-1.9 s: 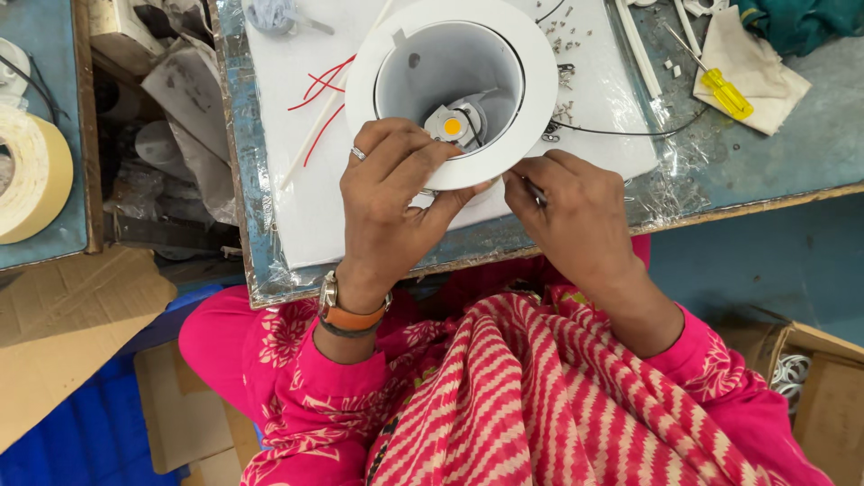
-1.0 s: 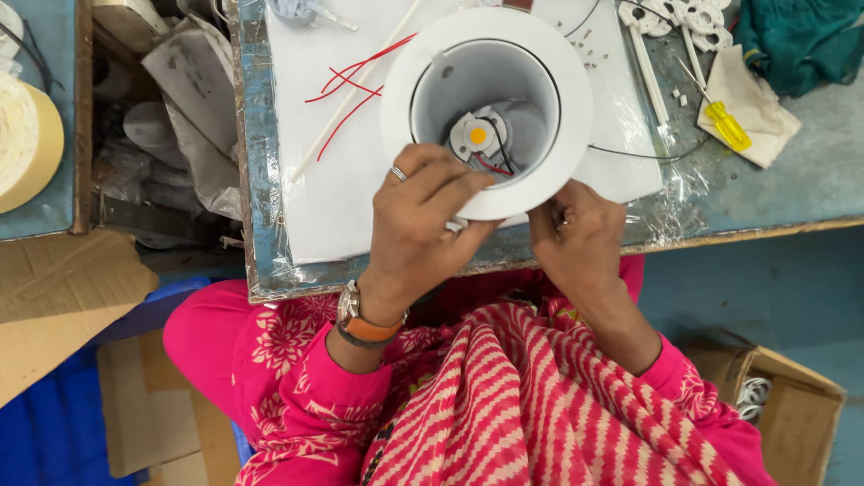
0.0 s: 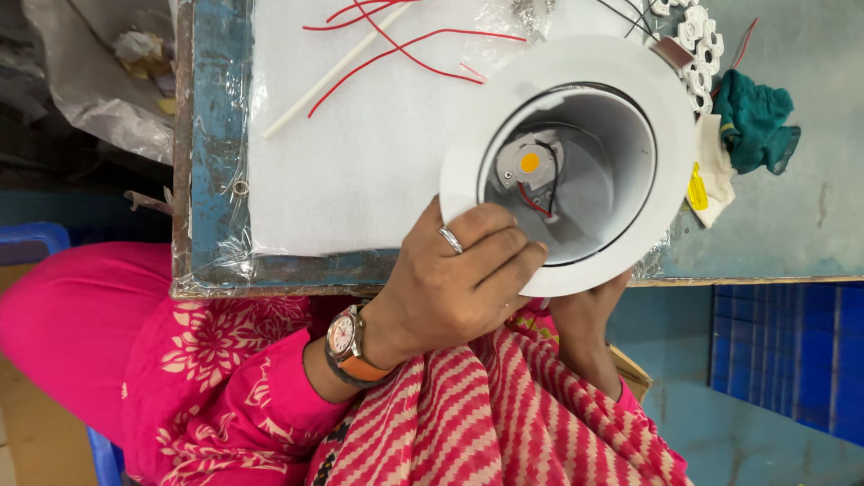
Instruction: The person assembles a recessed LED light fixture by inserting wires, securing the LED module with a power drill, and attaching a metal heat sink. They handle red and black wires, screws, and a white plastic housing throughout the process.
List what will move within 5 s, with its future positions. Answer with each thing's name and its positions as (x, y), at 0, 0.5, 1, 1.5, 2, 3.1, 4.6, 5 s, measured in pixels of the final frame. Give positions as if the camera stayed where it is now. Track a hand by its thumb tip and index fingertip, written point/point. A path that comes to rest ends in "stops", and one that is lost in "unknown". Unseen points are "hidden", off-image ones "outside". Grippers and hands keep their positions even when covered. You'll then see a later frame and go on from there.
white round light housing: (567, 167) (578, 165) (599, 161) (584, 148) (571, 150) (594, 129) stops
LED module with yellow chip: (529, 162) (533, 155) (543, 151) (526, 143) (513, 143) (513, 124) stops
white-sleeved red and black wire: (543, 205) (532, 306) (549, 198) (540, 194) (533, 189) hidden (510, 233) (507, 250)
left hand: (526, 285)/(537, 250) (526, 270)/(546, 254) (536, 273)/(562, 252) (538, 264)/(557, 241) (541, 255)/(550, 240) (592, 297)/(573, 225) (541, 107)/(521, 116) (527, 133)/(523, 127)
right hand: (554, 250)/(573, 236) (558, 245)/(553, 230) (570, 252)/(572, 227) (571, 239)/(578, 226) (548, 233)/(559, 245) (530, 218)/(541, 217) (527, 279)/(519, 280) (538, 268)/(523, 259)

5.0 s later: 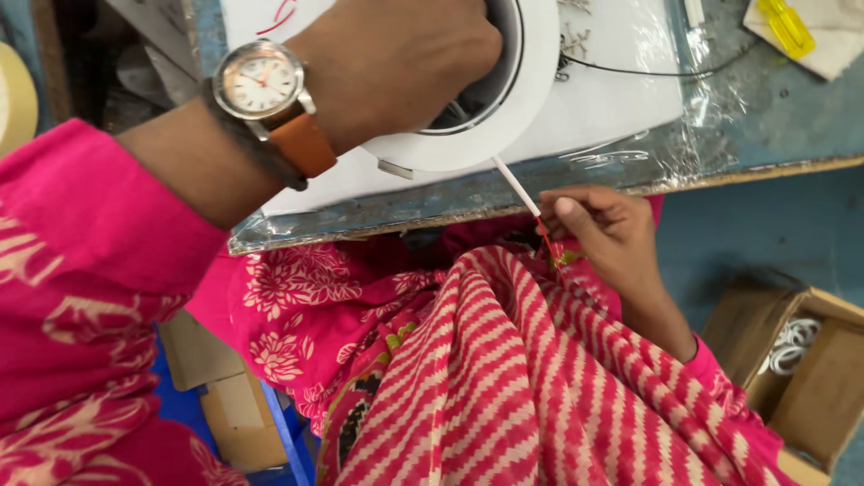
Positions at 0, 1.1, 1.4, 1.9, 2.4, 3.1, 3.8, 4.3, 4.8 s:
white round light housing: (466, 88) (466, 88) (466, 88) (466, 88) outside outside (424, 10) stops
LED module with yellow chip: (457, 57) (457, 57) (457, 57) (457, 57) (425, 21) (446, 26) (438, 38) (451, 28) (451, 39)
white-sleeved red and black wire: (520, 192) (520, 194) (514, 199) (522, 194) (499, 169) (506, 183) (443, 186) stops
left hand: (443, 57)/(439, 54) (444, 40)/(431, 60) (446, 36)/(435, 55) (436, 107)/(422, 86) (402, 101)/(400, 72) (356, 90)/(376, 82) (359, 89)/(364, 77) (375, 87)/(371, 82) (385, 94)/(382, 94)
right hand: (565, 204)/(550, 199) (553, 238)/(565, 245) (542, 244)/(551, 253) (579, 183)/(568, 182) (431, 137)/(458, 79) (475, 134)/(486, 92) (471, 41)/(430, 32) (478, 53)/(429, 32) (474, 57)/(449, 45)

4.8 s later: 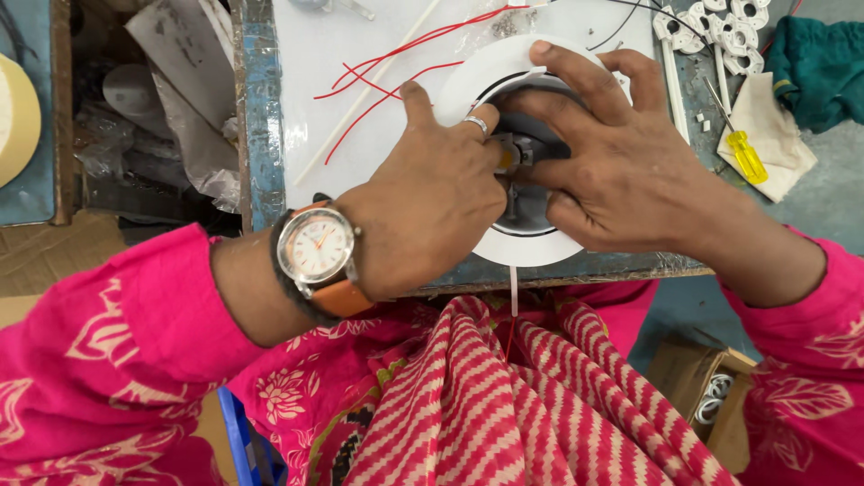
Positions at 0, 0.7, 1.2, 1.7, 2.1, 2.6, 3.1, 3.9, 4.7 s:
left hand: (469, 210)/(458, 205) (459, 225)/(459, 213) (469, 221)/(459, 222) (467, 230)/(458, 230) (467, 232)/(461, 233) (474, 239)/(469, 238) (479, 244)/(471, 236) (480, 240)/(476, 230) (473, 249)/(472, 249)
right hand: (560, 195)/(533, 177) (561, 195)/(551, 182) (565, 201)/(528, 185) (562, 201)/(531, 178) (563, 190)/(522, 155) (555, 223)/(528, 160) (543, 285)/(527, 172) (553, 283)/(543, 208) (531, 292)/(554, 189)

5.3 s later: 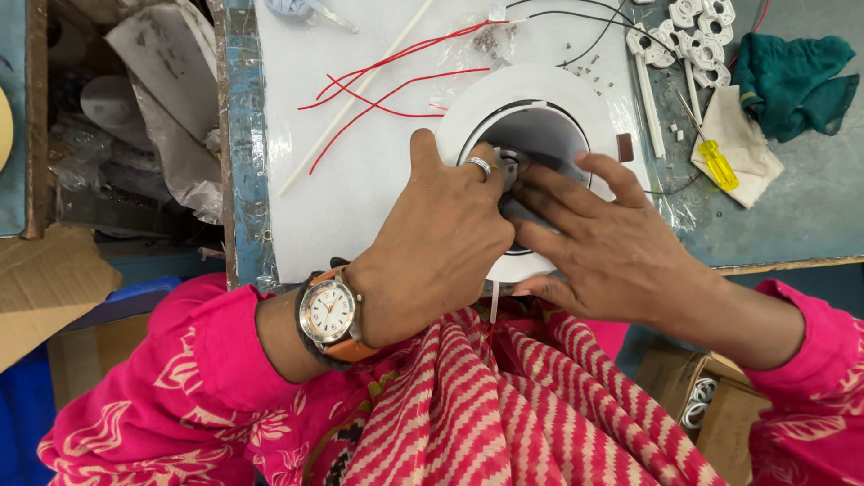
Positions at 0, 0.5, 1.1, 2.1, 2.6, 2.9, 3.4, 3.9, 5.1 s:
LED module with yellow chip: (505, 169) (503, 166) (518, 170) (506, 197) stops
small black cable clamp: hidden hidden hidden hidden (574, 204) (573, 208) (595, 209) (587, 248) (591, 254)
left hand: (467, 248)/(462, 246) (470, 251)/(459, 251) (509, 297)/(469, 225) (666, 427)/(647, 408) (596, 280)/(586, 273) (578, 282)/(580, 266) (589, 263)/(582, 243) (595, 258)/(589, 276) (597, 261)/(591, 250)
right hand: (515, 282)/(516, 217) (518, 289)/(514, 229) (667, 189)/(678, 179) (602, 164)/(608, 160) (581, 228)/(592, 203) (578, 223)/(590, 207) (598, 212)/(603, 208) (606, 202)/(602, 199) (591, 265)/(595, 256)

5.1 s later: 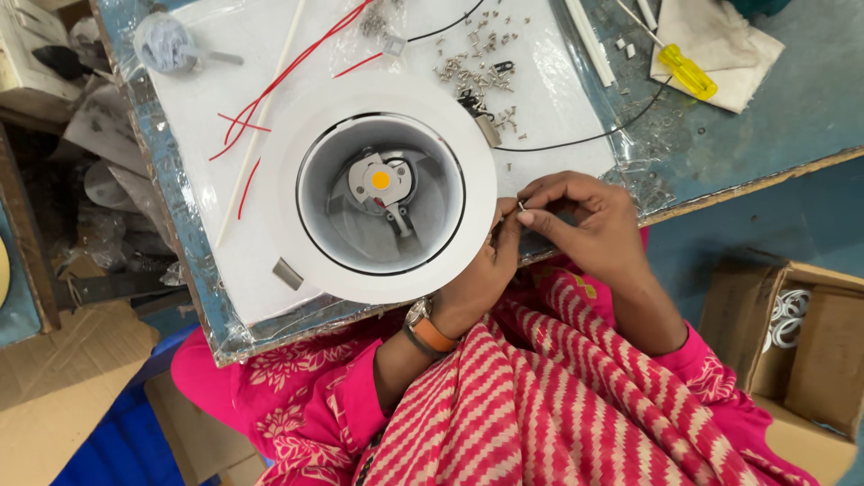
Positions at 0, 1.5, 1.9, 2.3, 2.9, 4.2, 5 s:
small black cable clamp: (518, 207) (529, 220) (533, 217) (577, 215) (554, 255) hidden hidden
small silver screw: hidden hidden hidden (627, 207) (567, 240) hidden hidden
left hand: (520, 214)/(518, 202) (519, 227)/(522, 221) (518, 225)/(524, 214) (556, 233)/(565, 217) (537, 281)/(543, 256) (364, 214)/(350, 231) (363, 184)/(362, 197)
right hand: (528, 216)/(532, 206) (523, 92)/(525, 83) (514, 90)/(519, 83) (625, 203)/(623, 202) (575, 243)/(579, 226) (496, 85)/(491, 65) (550, 96)/(495, 86)

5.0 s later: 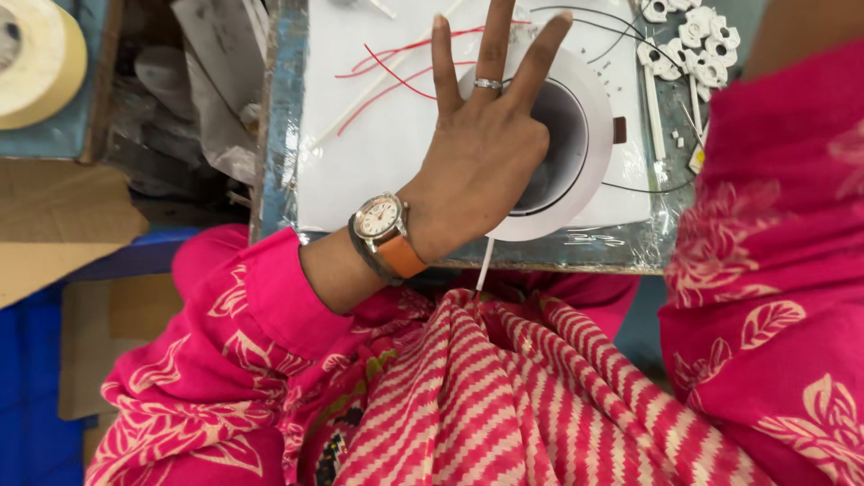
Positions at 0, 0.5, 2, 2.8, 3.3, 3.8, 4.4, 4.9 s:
green electric screwdriver: hidden (720, 102) (668, 74) (677, 93) (669, 97) (676, 97) (678, 104) (677, 114)
left hand: (509, 154)/(504, 164) (482, 141)/(483, 147) (491, 134)/(489, 142) (492, 137)/(491, 140) (497, 251)/(463, 212) (496, 246)/(467, 209) (482, 206)/(476, 196) (476, 202)/(475, 196)
right hand: (744, 131)/(680, 117) outside/(759, 62) outside/(662, 52) (835, 186)/(658, 63) outside/(701, 80) outside/(671, 85) (851, 191)/(642, 83) (850, 198)/(653, 72)

